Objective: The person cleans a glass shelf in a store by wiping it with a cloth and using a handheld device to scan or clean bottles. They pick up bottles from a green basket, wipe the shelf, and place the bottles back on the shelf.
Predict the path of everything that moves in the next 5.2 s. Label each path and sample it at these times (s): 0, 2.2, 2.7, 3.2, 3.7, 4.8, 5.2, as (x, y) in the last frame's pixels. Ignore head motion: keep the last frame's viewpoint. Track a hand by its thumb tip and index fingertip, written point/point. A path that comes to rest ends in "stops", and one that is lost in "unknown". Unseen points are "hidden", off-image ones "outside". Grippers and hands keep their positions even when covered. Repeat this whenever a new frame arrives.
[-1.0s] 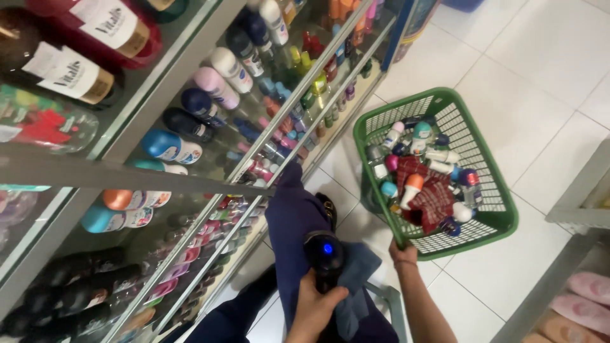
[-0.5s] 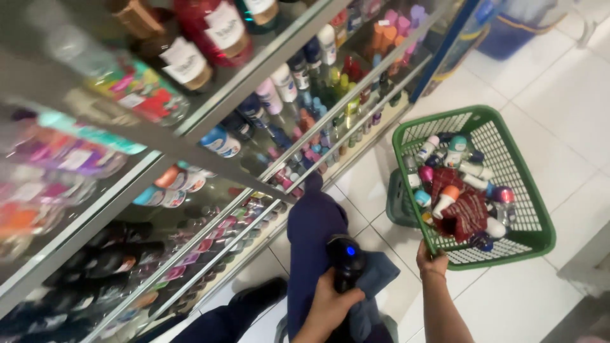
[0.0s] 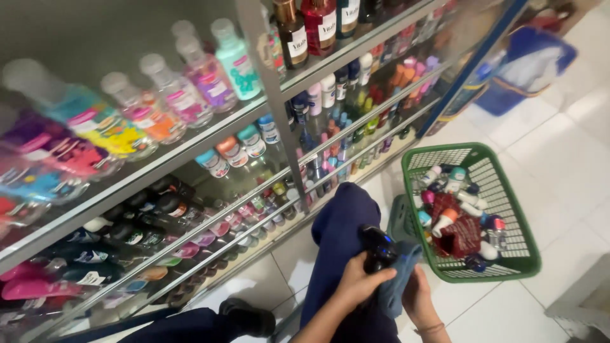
black handheld barcode scanner: (377, 250) (305, 228) (401, 84) (401, 71) (392, 72) stops
blue cloth: (398, 278) (364, 230) (396, 226) (404, 224) (421, 213) hidden hidden
left hand: (392, 272)/(384, 256) (323, 252)/(317, 235) (399, 111)/(387, 80) (395, 97)/(390, 61) (412, 113)/(416, 79) (252, 161)/(234, 139) (256, 147)/(249, 134)
right hand: (418, 263)/(400, 255) (371, 227)/(361, 214) (393, 223)/(376, 207) (402, 219)/(384, 204) (409, 201)/(396, 193) (278, 120)/(275, 109) (285, 133)/(274, 113)

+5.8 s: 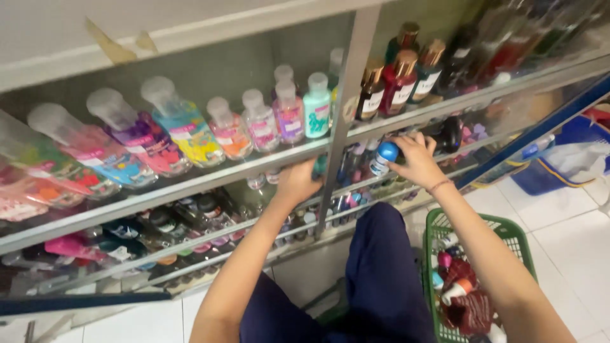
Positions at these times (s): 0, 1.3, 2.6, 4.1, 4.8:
blue cloth: hidden hidden (307, 177) (298, 257) (279, 192)
teal-capped roll-on deodorant: (319, 167) (357, 164) (364, 162) stops
orange-capped roll-on deodorant: hidden hidden (319, 173) (347, 170) (347, 170)
light-blue-capped roll-on deodorant: hidden hidden hidden (318, 247) (420, 159)
left hand: (323, 179)/(317, 153) (280, 174)/(276, 170) (314, 188)/(307, 159) (313, 260)/(312, 224) (289, 198)/(267, 181)
right hand: (387, 169)/(386, 143) (355, 176)/(360, 152) (324, 180)/(316, 166) (330, 272)/(323, 212) (408, 164)/(415, 158)

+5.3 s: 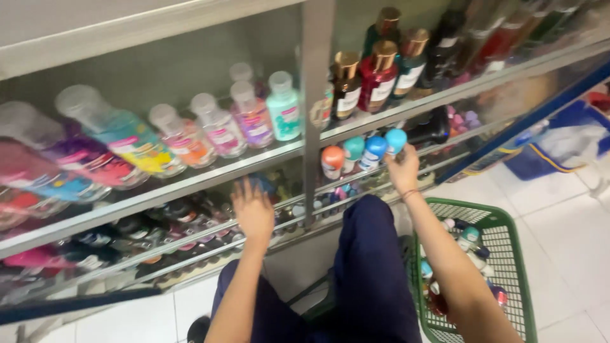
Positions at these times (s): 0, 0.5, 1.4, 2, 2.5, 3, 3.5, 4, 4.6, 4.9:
blue cloth: (259, 186) (267, 189) (278, 193) (257, 191) (239, 191) (238, 203) (236, 215) (225, 188) (234, 202) (275, 188)
left hand: (267, 195)/(255, 181) (270, 182)/(263, 186) (277, 206)/(272, 177) (247, 206)/(246, 189) (242, 203)/(240, 197) (235, 184)/(232, 178) (243, 229)/(236, 220) (237, 201)/(233, 198) (242, 225)/(229, 209) (279, 212)/(274, 202)
right hand: (384, 155)/(394, 145) (387, 175)/(402, 157) (299, 253)/(287, 233) (264, 207)/(256, 188) (249, 199)/(242, 189) (230, 177)/(231, 174) (248, 230)/(237, 214) (243, 200)/(233, 186) (252, 217)/(241, 204) (293, 218)/(284, 194)

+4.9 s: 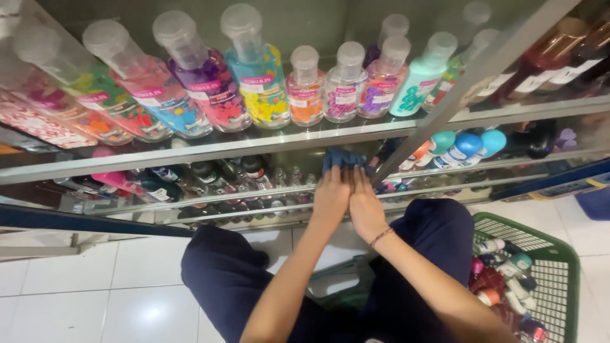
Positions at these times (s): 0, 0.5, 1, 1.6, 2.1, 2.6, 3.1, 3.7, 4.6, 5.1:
blue cloth: (343, 162) (377, 162) (365, 170) (349, 180) (302, 190) (335, 240) (447, 283) (459, 269) (448, 141) (500, 143)
red checked cloth: (494, 297) (494, 297) (494, 297) (494, 297) (494, 297) (494, 297) (494, 297) (504, 333) outside outside
left hand: (341, 186)/(338, 176) (360, 157)/(355, 156) (322, 179)/(322, 174) (346, 210)/(351, 193) (292, 216)/(294, 203) (338, 256)/(338, 228) (409, 278)/(415, 257) (412, 252)/(421, 239) (429, 144)/(419, 111) (457, 195)/(466, 155)
right hand: (355, 196)/(352, 170) (338, 175)/(366, 149) (331, 183)/(334, 163) (347, 223)/(355, 194) (302, 225)/(303, 205) (343, 247)/(342, 228) (440, 291)/(434, 265) (452, 329)/(465, 327) outside outside

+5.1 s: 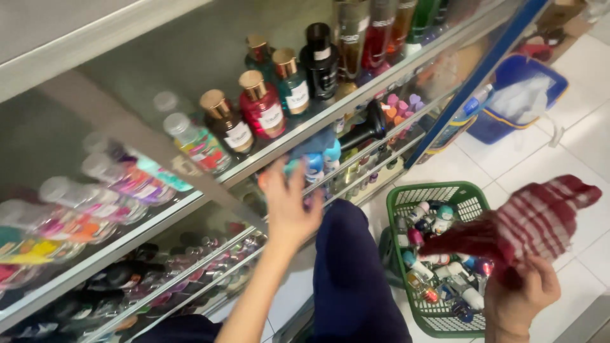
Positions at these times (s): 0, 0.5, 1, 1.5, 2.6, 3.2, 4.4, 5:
red checked cloth: (534, 224) (412, 244) (352, 272) (311, 297) (368, 271) (355, 284) (218, 231) (237, 221)
left hand: (318, 195)/(302, 161) (312, 294)/(326, 260) (309, 290)/(309, 268) (246, 310)/(250, 295) (326, 285)/(320, 275) (350, 295)/(354, 271) (235, 240)/(220, 224) (227, 197)/(222, 191)
right hand: (517, 262)/(514, 256) (425, 278)/(410, 260) (436, 254)/(421, 233) (441, 270)/(424, 257) (416, 264)/(424, 254) (384, 246)/(356, 248) (241, 227)/(232, 207) (222, 193)/(225, 186)

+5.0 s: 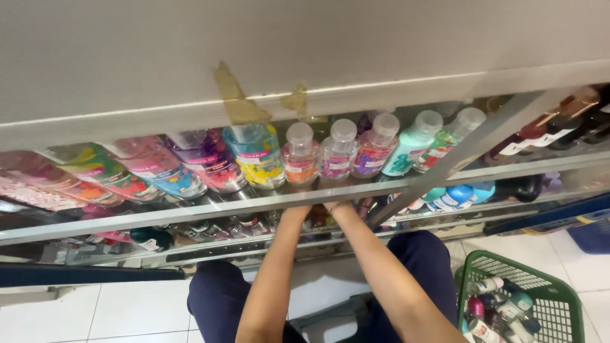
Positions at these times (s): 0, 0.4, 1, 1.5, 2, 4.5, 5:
red checked cloth: (319, 214) (352, 202) (322, 190) (313, 204) (302, 222) (411, 329) (491, 331)
left hand: (312, 183)/(309, 176) (318, 194)/(314, 186) (316, 187)/(314, 179) (289, 196)/(288, 195) (296, 245)/(295, 230) unknown
right hand: (316, 180)/(320, 174) (328, 200)/(330, 194) (324, 189)/(327, 181) (294, 186)/(296, 172) (314, 253)/(307, 224) (420, 322)/(421, 295) (504, 321)/(512, 310)

